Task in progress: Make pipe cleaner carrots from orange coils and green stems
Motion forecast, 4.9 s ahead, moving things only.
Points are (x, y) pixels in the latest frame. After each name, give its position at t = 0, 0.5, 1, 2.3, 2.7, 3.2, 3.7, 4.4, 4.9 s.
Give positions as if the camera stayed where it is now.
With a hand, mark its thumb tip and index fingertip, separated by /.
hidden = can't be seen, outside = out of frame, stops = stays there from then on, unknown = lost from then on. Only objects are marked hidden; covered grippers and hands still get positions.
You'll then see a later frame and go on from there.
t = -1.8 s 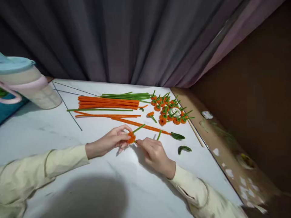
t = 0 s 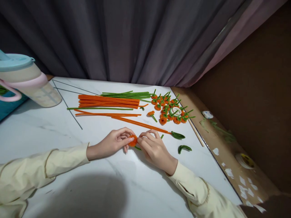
long green pipe cleaner: (162, 137) hidden hidden hidden hidden hidden (141, 139) (142, 143) hidden
left hand: (135, 138)/(135, 137) (135, 147)/(137, 140) (135, 148)/(135, 142) (134, 147)/(137, 139) (132, 136)/(134, 133) (136, 138)/(135, 138) (133, 133)/(132, 133) (136, 137)/(134, 138) (135, 139)/(134, 140)
right hand: (143, 143)/(136, 145) (141, 143)/(135, 143) (139, 145)/(135, 146) (140, 146)/(135, 148) (141, 144)/(137, 145) (141, 143)/(136, 144) (138, 143)/(136, 136) (140, 145)/(136, 141) (139, 143)/(135, 143)

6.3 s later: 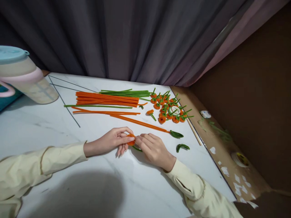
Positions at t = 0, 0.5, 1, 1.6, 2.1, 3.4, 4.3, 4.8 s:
long green pipe cleaner: hidden (137, 139) (136, 139) (136, 139) hidden hidden hidden (162, 150)
left hand: (135, 139)/(133, 140) (134, 136)/(132, 138) (132, 140)/(133, 140) (127, 137)/(129, 142) (129, 139)/(130, 138) (127, 143)/(129, 142) (137, 138)/(136, 136) (137, 135)/(138, 135)
right hand: (140, 143)/(134, 142) (144, 142)/(137, 141) (142, 143)/(136, 142) (140, 143)/(134, 140) (137, 141)/(132, 138) (134, 147)/(133, 147) (139, 144)/(135, 146) (135, 148)/(132, 143)

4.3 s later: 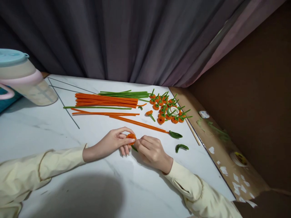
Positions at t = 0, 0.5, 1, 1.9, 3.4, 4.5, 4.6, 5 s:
long green pipe cleaner: hidden (161, 151) (138, 148) (141, 171) (148, 159) (147, 163) (151, 159) (151, 163)
left hand: (136, 139)/(135, 136) (136, 136)/(137, 135) (136, 133)/(137, 131) (135, 134)/(136, 139) (135, 141)/(142, 135) (134, 143)/(140, 140) (134, 143)/(140, 137) (136, 142)/(140, 137)
right hand: (138, 145)/(134, 147) (133, 149)/(131, 143) (135, 144)/(133, 139) (135, 148)/(131, 143) (141, 141)/(137, 144) (142, 139)/(138, 134) (143, 137)/(141, 130) (140, 140)/(136, 143)

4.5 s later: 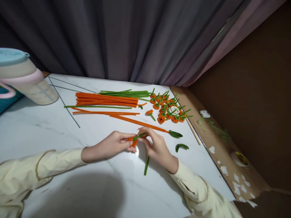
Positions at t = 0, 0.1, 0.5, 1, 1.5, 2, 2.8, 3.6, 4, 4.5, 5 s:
orange pipe cleaner coil with green stem: (133, 141) (134, 141) (133, 141) (133, 142) (135, 141) (135, 143) (134, 144) (132, 147) (132, 151) (132, 152) (132, 153)
long green pipe cleaner: (147, 162) (151, 158) (152, 162) (150, 165) (140, 136) (160, 164) (145, 162) (149, 170) (139, 172) (143, 172) (126, 174)
left hand: (134, 143)/(140, 140) (135, 142)/(141, 136) (136, 142)/(140, 136) (135, 146)/(142, 140) (136, 142)/(141, 136) (137, 144)/(140, 143) (135, 145)/(140, 141) (135, 143)/(137, 148) (134, 146)/(136, 151) (134, 147)/(135, 154) (134, 149)/(134, 156)
right hand: (142, 138)/(138, 134) (143, 136)/(141, 129) (140, 140)/(136, 143) (139, 141)/(138, 145) (142, 140)/(139, 143) (142, 138)/(137, 138) (142, 143)/(137, 144) (142, 148)/(135, 144) (146, 153)/(137, 146) (139, 151)/(136, 148) (138, 156)/(138, 155)

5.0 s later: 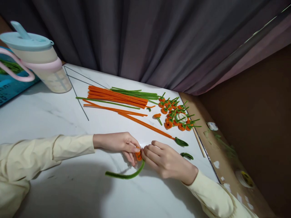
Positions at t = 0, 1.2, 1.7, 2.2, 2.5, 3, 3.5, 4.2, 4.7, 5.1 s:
orange pipe cleaner coil with green stem: (139, 155) (141, 151) (140, 150) (140, 150) (141, 148) (147, 139) (145, 145) (145, 146) (149, 143) (149, 143)
long green pipe cleaner: (132, 176) (124, 147) (127, 143) (132, 136) (148, 128) (165, 131) (168, 143) (170, 164) (173, 160) (173, 159)
left hand: (143, 151)/(140, 158) (143, 151)/(144, 152) (137, 151)/(136, 156) (137, 151)/(139, 156) (131, 151)/(144, 149) (148, 143)/(153, 135) (146, 157)/(156, 140) (144, 152)/(157, 135) (144, 146)/(151, 134) (141, 142)/(150, 139)
right hand: (145, 159)/(144, 157) (146, 152)/(147, 158) (147, 153)/(148, 160) (145, 154)/(148, 161) (144, 147)/(147, 160) (151, 145)/(149, 151) (148, 145)/(144, 147) (148, 150)/(143, 145) (152, 147)/(145, 142) (152, 146)/(145, 141)

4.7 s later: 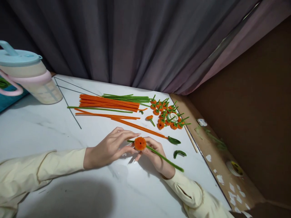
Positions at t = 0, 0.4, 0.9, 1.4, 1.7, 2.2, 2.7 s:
orange pipe cleaner coil with green stem: (140, 144) (141, 144) (140, 145) (135, 135) (133, 133) (131, 136) (131, 136)
long green pipe cleaner: (163, 157) (164, 157) (162, 157) (152, 137) (149, 139) (141, 149) (141, 149)
tumbler with blue lid and pink handle: (35, 78) (35, 78) (35, 78) (35, 78) (35, 78) (23, 78) (14, 82)
left hand: (134, 147)/(140, 135) (131, 144)/(139, 140) (132, 146)/(137, 145) (133, 134)/(130, 137) (108, 102)/(106, 104) (7, 66)/outside outside
right hand: (142, 147)/(137, 143) (142, 147)/(136, 143) (140, 146)/(137, 148) (142, 136)/(138, 143) (139, 139)/(135, 142) (138, 158)/(142, 182) (160, 183)/(150, 165)

